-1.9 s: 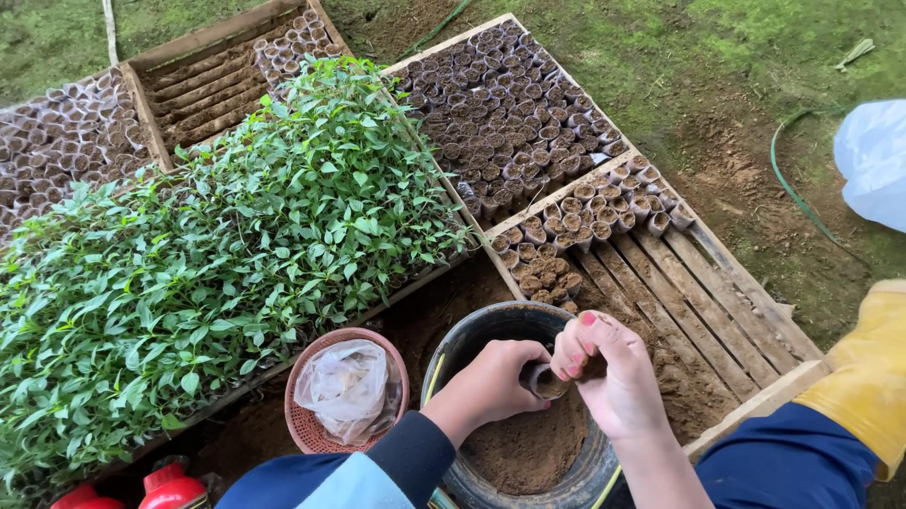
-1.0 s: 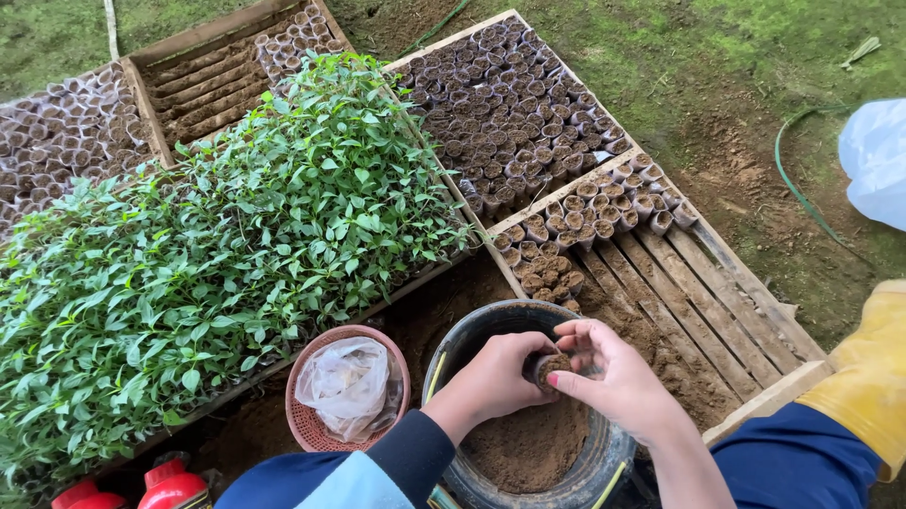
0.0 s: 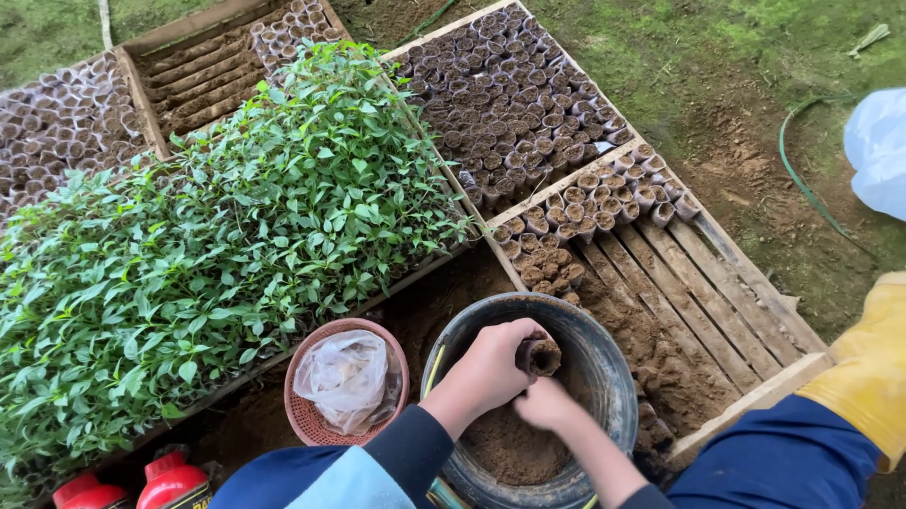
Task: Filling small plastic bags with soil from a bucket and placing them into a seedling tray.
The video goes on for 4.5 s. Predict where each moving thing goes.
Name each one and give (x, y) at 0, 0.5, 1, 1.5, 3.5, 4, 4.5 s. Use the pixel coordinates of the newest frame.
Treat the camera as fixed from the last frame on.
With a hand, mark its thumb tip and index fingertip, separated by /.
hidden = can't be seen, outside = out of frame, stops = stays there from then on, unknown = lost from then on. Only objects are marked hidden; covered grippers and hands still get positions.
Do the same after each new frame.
small plastic seedling bag: (539, 356) (540, 359) (535, 365) (523, 366) (592, 295) (582, 292) (582, 292)
left hand: (526, 379)/(547, 347) (522, 382)/(540, 351) (522, 391)/(532, 358) (520, 386)/(527, 350) unknown
right hand: (526, 405)/(522, 397) (526, 406)/(525, 395) (569, 318)/(558, 324) (526, 388)/(520, 327) (610, 311)/(606, 283) (561, 366)/(544, 357) (488, 422)/(486, 423)

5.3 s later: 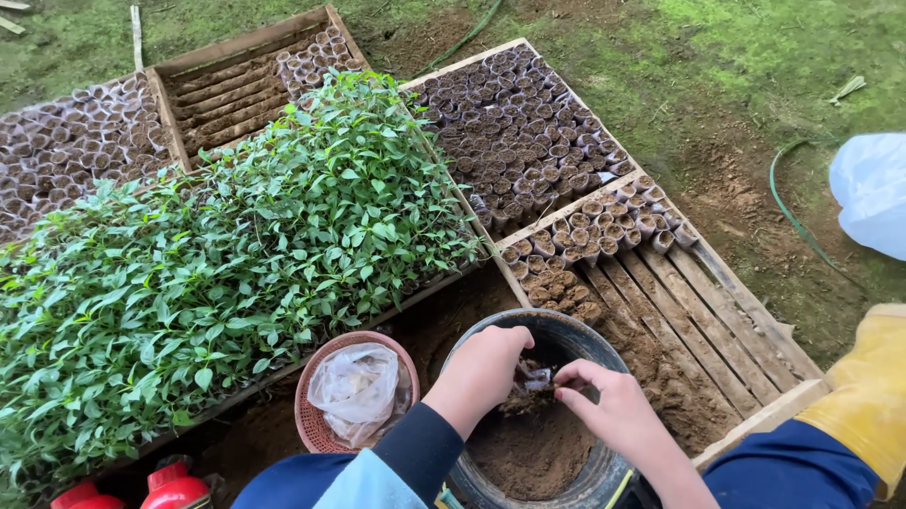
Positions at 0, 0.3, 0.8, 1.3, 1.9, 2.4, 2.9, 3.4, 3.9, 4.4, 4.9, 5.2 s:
small plastic seedling bag: (535, 378) (534, 386) (542, 376) (549, 368) (551, 366) (545, 368) (544, 370) (549, 373) (552, 366) (552, 365) (548, 345) (550, 350)
left hand: (504, 371)/(526, 346) (511, 380)/(531, 345) (517, 369)/(531, 351) (540, 373)/(538, 337) (528, 364)/(537, 338) (534, 367)/(541, 360) (535, 371)/(542, 367) (529, 377)/(543, 375) (531, 360)/(543, 357) (538, 367)/(545, 353) (524, 348)/(537, 355) (529, 357)/(537, 355)
right hand: (564, 394)/(557, 388) (559, 399)/(550, 373) (567, 378)/(565, 384) (551, 394)/(554, 390) (556, 384)/(565, 371) (549, 378)/(544, 375) (546, 382)/(544, 376) (551, 379)/(552, 384) (557, 388)/(555, 384) (546, 389)/(558, 392) (502, 410)/(507, 388) (510, 450)/(505, 423)

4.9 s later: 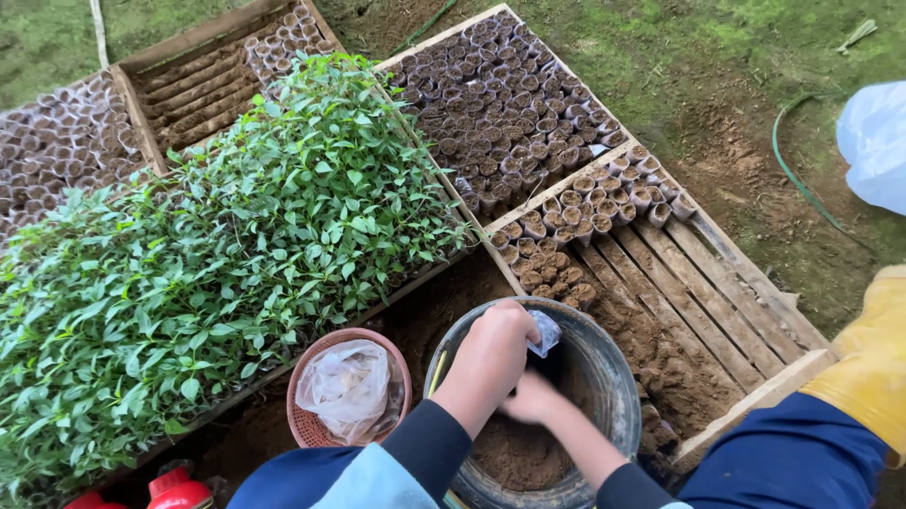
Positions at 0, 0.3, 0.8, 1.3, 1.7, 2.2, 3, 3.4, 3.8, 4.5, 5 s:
small plastic seedling bag: (542, 332) (546, 336) (557, 364) (538, 373) (537, 380) (533, 377) (539, 373) (538, 370) (540, 371) (537, 372) (544, 377)
left hand: (517, 337)/(531, 342) (523, 344)/(532, 342) (534, 361)/(539, 360) (518, 378)/(525, 369) (520, 370)/(524, 371) (519, 380)/(518, 376) (532, 382)/(534, 371) (530, 379)/(540, 361) (531, 373)/(549, 357) (537, 394)/(551, 352) (546, 399)/(545, 367)
right hand: (502, 395)/(506, 372) (511, 435)/(505, 407) (506, 434)/(511, 403) (533, 377)/(529, 380) (594, 306)/(583, 321) (594, 309)/(577, 344) (590, 317)/(568, 350) (593, 316)/(575, 344) (534, 369)/(543, 355) (548, 362)/(554, 350) (597, 316)/(588, 345)

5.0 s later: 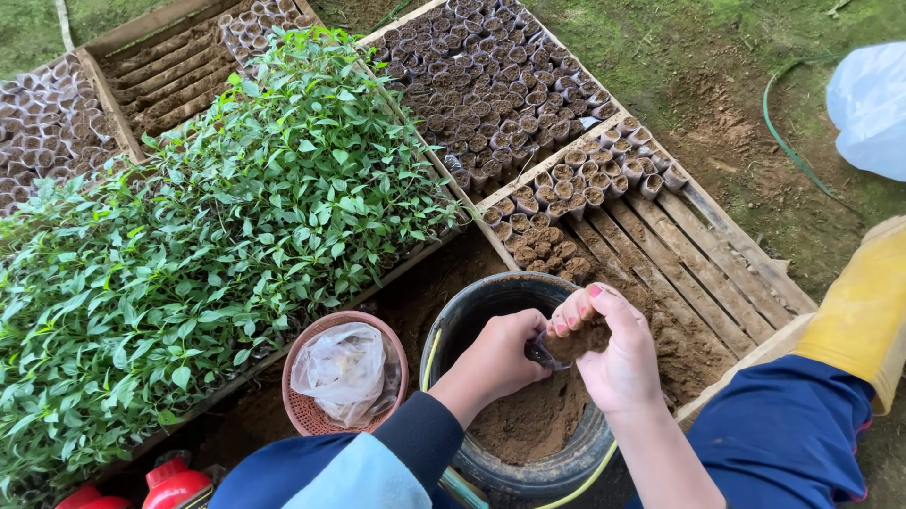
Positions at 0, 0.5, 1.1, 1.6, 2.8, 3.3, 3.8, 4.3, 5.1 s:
small plastic seedling bag: (545, 352) (548, 347) (549, 347) (549, 355) (550, 336) (558, 333) (567, 337) (564, 340) (553, 337)
left hand: (548, 373)/(545, 343) (550, 371)/(549, 334) (566, 379)/(559, 336) (555, 384)/(554, 347) (556, 363)/(562, 331) (561, 360)/(568, 328) (564, 366)/(566, 335) (559, 375)/(566, 333) (556, 367)/(561, 329)
right hand: (597, 287)/(588, 317) (558, 343)/(567, 334) (550, 347)/(560, 331) (572, 313)/(561, 331) (525, 423)/(519, 414) (549, 370)/(555, 359) (622, 313)/(610, 298) (606, 356)/(580, 336) (604, 339)/(576, 321)

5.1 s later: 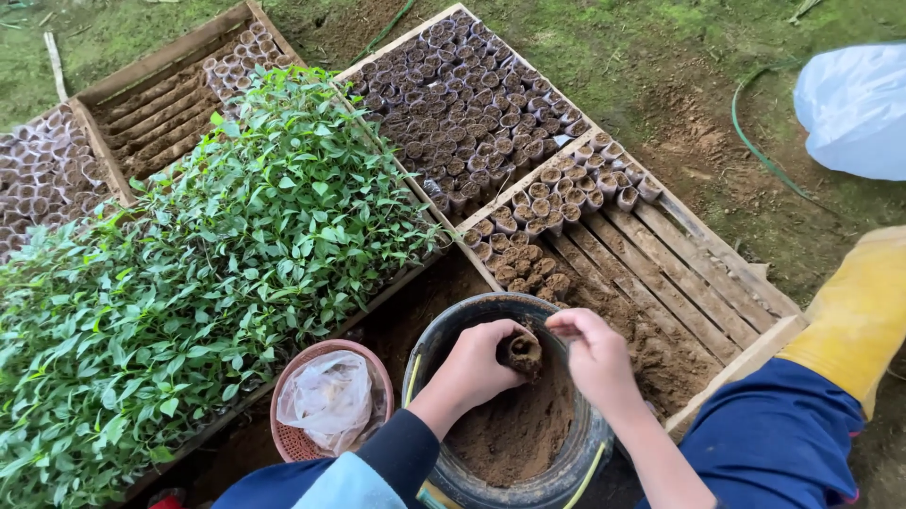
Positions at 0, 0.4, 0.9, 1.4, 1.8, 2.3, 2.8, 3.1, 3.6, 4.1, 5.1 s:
small plastic seedling bag: (521, 352) (525, 359) (517, 367) (514, 375) (602, 308) (579, 299) (562, 295) stops
left hand: (525, 382)/(529, 344) (528, 387)/(531, 353) (511, 401)/(515, 364) (512, 410)/(520, 356) (496, 431)/(504, 414) (468, 425)/(472, 415) (474, 426)/(476, 422) (464, 414)/(478, 390) (437, 389)/(428, 369) (424, 372)/(424, 362) (482, 397)/(490, 364)
right hand: (574, 351)/(546, 334) (531, 457)/(518, 456) (542, 382)/(523, 352) (526, 404)/(511, 371) (604, 327)/(597, 297) (575, 312)/(578, 289) (597, 306)/(584, 281) (570, 333)/(566, 319) (468, 420)/(461, 393) (514, 412)/(495, 405) (506, 382)/(496, 357)

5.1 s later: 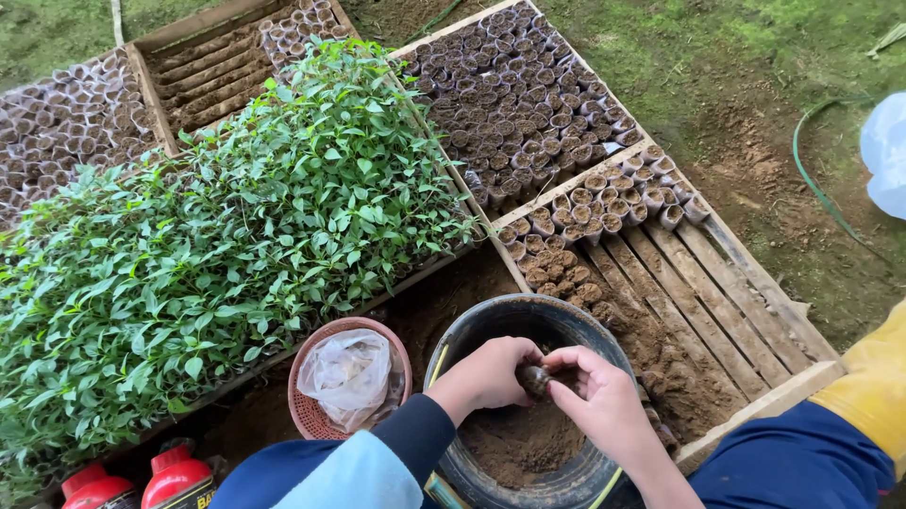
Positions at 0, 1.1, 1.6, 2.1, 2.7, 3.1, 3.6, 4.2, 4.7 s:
small plastic seedling bag: (534, 379) (554, 382) (554, 376) (561, 371) (565, 364) (553, 369) stops
left hand: (524, 403)/(534, 371) (549, 413)/(554, 378) (550, 400)/(549, 381) (545, 386)/(568, 371) (568, 399)/(575, 367) (546, 396)/(559, 372) (555, 397)/(566, 369) (563, 400)/(565, 377) (561, 400)/(572, 364)
right hand: (553, 392)/(545, 365) (558, 373)/(550, 357) (569, 373)/(563, 352) (540, 441)/(529, 410) (550, 402)/(552, 400) (575, 369)/(571, 347) (563, 367)/(569, 348) (598, 329)/(584, 335) (581, 371)/(576, 346)

